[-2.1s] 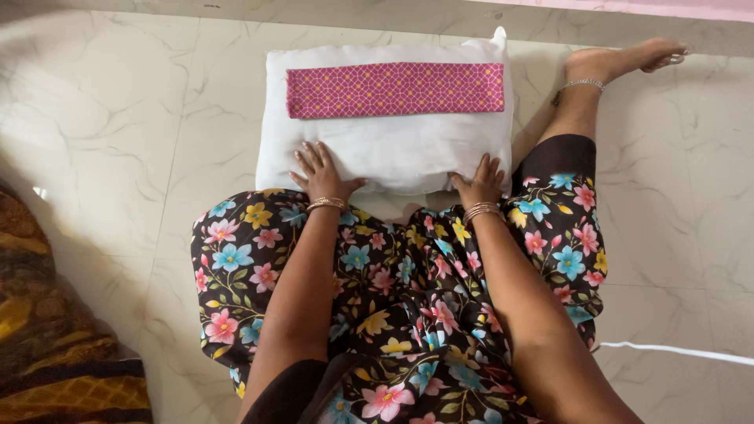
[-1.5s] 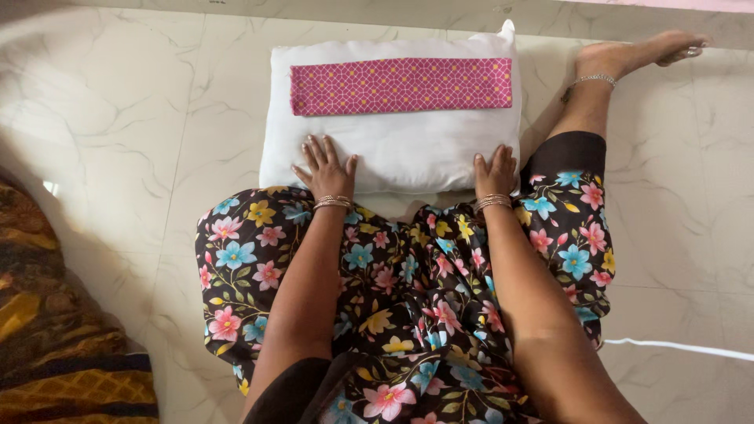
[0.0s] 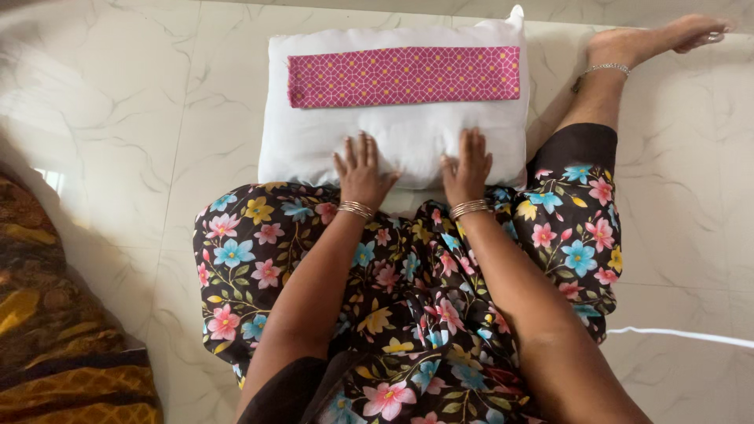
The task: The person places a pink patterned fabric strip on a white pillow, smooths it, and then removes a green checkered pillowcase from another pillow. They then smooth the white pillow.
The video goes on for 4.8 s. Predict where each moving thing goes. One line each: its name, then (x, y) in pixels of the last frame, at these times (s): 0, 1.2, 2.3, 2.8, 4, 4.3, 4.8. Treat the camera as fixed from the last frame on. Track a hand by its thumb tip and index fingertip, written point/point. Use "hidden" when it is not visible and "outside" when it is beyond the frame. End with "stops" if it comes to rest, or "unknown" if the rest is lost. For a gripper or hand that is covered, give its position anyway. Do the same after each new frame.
white pillow: (395, 106) (395, 106) (395, 106) (395, 106) (390, 102) (383, 97) (383, 99)
left hand: (397, 173)/(369, 138) (375, 156)/(344, 130) (369, 148)/(340, 122) (369, 155)/(338, 129) (379, 176)/(369, 131) (377, 173)/(340, 129) (378, 158)/(351, 129)
right hand: (445, 156)/(464, 132) (466, 148)/(489, 127) (477, 142)/(496, 124) (438, 157)/(451, 134) (416, 176)/(419, 143) (460, 147)/(485, 127) (460, 147)/(478, 128)

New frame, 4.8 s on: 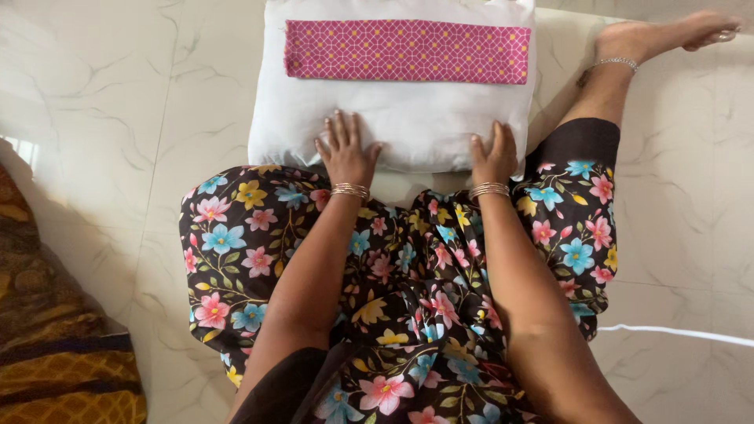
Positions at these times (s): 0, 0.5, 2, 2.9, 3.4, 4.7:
white pillow: (392, 84) (401, 84) (374, 96) (370, 86) (359, 90) (353, 86)
pink patterned fabric strip: (406, 51) (406, 51) (386, 65) (387, 52) (374, 55) (371, 55)
left hand: (384, 146)/(358, 113) (387, 148)/(366, 123) (399, 159)/(363, 121) (409, 182)/(361, 139) (397, 166)/(364, 124) (397, 168)/(365, 125)
right hand: (469, 139)/(489, 121) (449, 149)/(456, 130) (462, 149)/(489, 131) (446, 149)/(457, 140) (425, 163)/(440, 138) (446, 145)/(474, 127)

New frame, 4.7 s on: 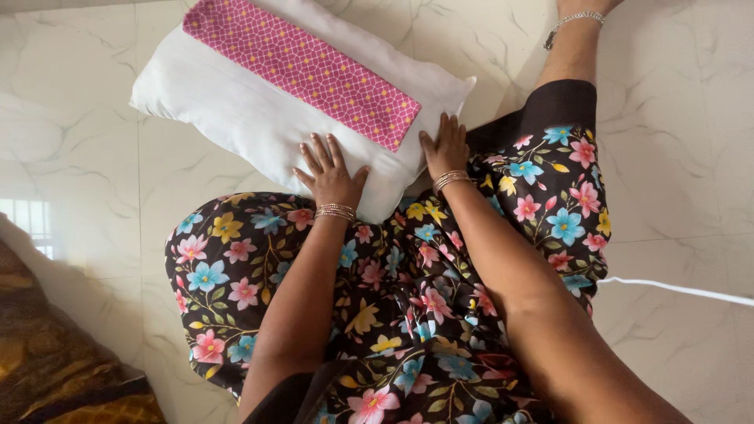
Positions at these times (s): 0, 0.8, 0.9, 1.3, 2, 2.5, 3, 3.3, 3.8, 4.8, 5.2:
white pillow: (304, 99) (303, 99) (303, 100) (304, 99) (306, 88) (313, 80) (319, 80) (331, 76) (365, 77) (416, 96) (367, 105)
pink patterned fabric strip: (303, 68) (300, 71) (297, 73) (299, 73) (296, 59) (302, 50) (310, 49) (319, 42) (361, 42) (416, 60) (360, 82)
left hand: (369, 169)/(326, 134) (372, 169)/(330, 134) (372, 170)/(330, 135) (372, 171)/(334, 134) (344, 158)/(300, 131) (323, 149)/(303, 132) (337, 166)/(318, 158) (317, 142)/(305, 135) (341, 156)/(317, 158) (370, 172)/(367, 187) (413, 217)/(422, 227)
right hand: (415, 135)/(440, 110) (374, 167)/(399, 131) (368, 173)/(389, 136) (402, 148)/(437, 120) (406, 153)/(412, 123) (451, 150)/(459, 125) (433, 145)/(439, 110) (404, 145)/(399, 114) (431, 129)/(454, 101) (459, 118)/(469, 91) (423, 138)/(425, 109)

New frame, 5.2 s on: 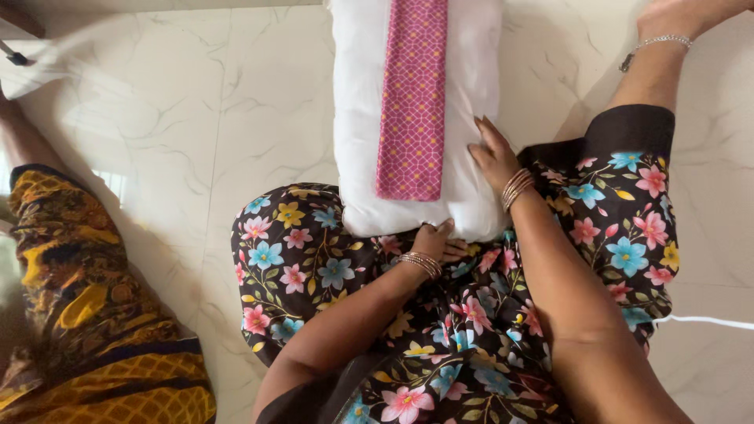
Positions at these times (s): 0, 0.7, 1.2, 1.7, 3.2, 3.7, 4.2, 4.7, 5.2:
white pillow: (418, 108) (404, 105) (407, 104) (413, 108) (406, 104) (415, 101) (407, 123) (372, 114) (384, 121)
pink patterned fabric strip: (415, 86) (403, 82) (407, 82) (413, 86) (405, 80) (414, 73) (399, 95) (364, 100) (377, 110)
left hand: (453, 222)/(461, 234) (402, 178)/(347, 146) (410, 183)/(353, 154) (415, 198)/(359, 157) (397, 192)/(359, 156) (400, 188)/(389, 182) (466, 223)/(459, 223) (410, 173)/(405, 167) (322, 146)/(310, 139)
right hand: (471, 145)/(476, 116) (485, 140)/(504, 121) (478, 151)/(497, 130) (473, 163)/(494, 141) (409, 224)/(422, 173) (467, 187)/(435, 164) (517, 143)/(510, 125) (453, 167)/(484, 136) (492, 155)/(525, 134)

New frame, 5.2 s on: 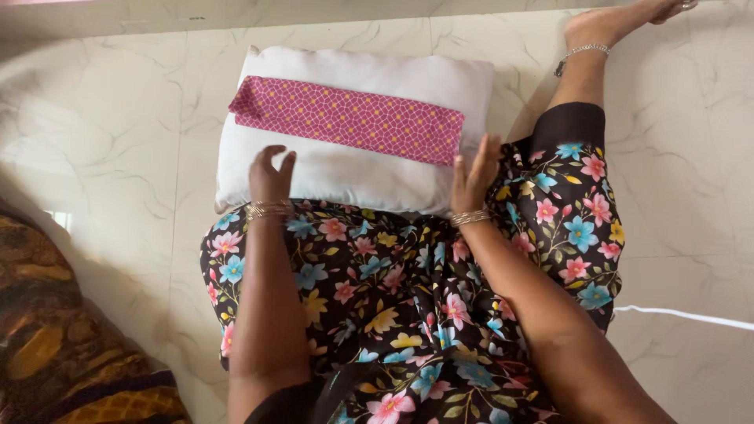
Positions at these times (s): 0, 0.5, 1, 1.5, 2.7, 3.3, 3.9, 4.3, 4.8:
white pillow: (353, 130) (357, 129) (374, 117) (383, 109) (383, 102) stops
pink patterned fabric strip: (346, 119) (351, 118) (373, 109) (383, 99) (383, 91) stops
left hand: (294, 156)/(281, 150) (287, 160)/(235, 155) (307, 165)/(271, 163) (337, 169)/(307, 151) (342, 165)/(301, 147) (342, 174)/(308, 153) (338, 173)/(315, 151) (358, 180)/(340, 150) (379, 187)/(368, 150)
right hand: (457, 158)/(485, 137) (463, 149)/(486, 141) (413, 174)/(434, 140) (404, 180)/(418, 145) (448, 155)/(476, 133) (445, 162)/(462, 140) (450, 156)/(463, 138) (426, 178)/(430, 141) (416, 185)/(416, 146)

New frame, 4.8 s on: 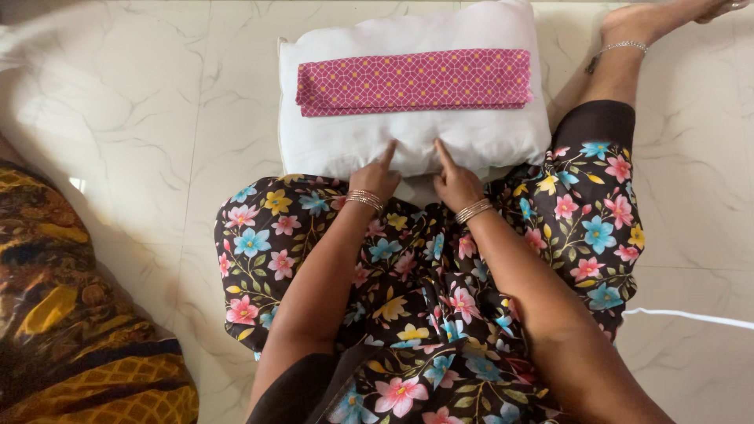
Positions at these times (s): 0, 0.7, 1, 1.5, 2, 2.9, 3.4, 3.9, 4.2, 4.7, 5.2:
left hand: (402, 175)/(394, 136) (412, 167)/(407, 129) (404, 150)/(394, 112) (412, 151)/(404, 114) (411, 158)/(392, 122) (387, 147)/(367, 116) (375, 137)/(354, 110) (379, 142)/(362, 114) (396, 152)/(384, 124) (405, 157)/(385, 130) (401, 152)/(395, 119)
right hand: (439, 176)/(443, 136) (423, 169)/(425, 126) (426, 155)/(429, 112) (420, 157)/(426, 114) (429, 158)/(433, 119) (434, 153)/(437, 112) (444, 147)/(457, 105) (443, 151)/(456, 112) (426, 160)/(430, 120) (414, 168)/(420, 127) (418, 166)/(421, 120)

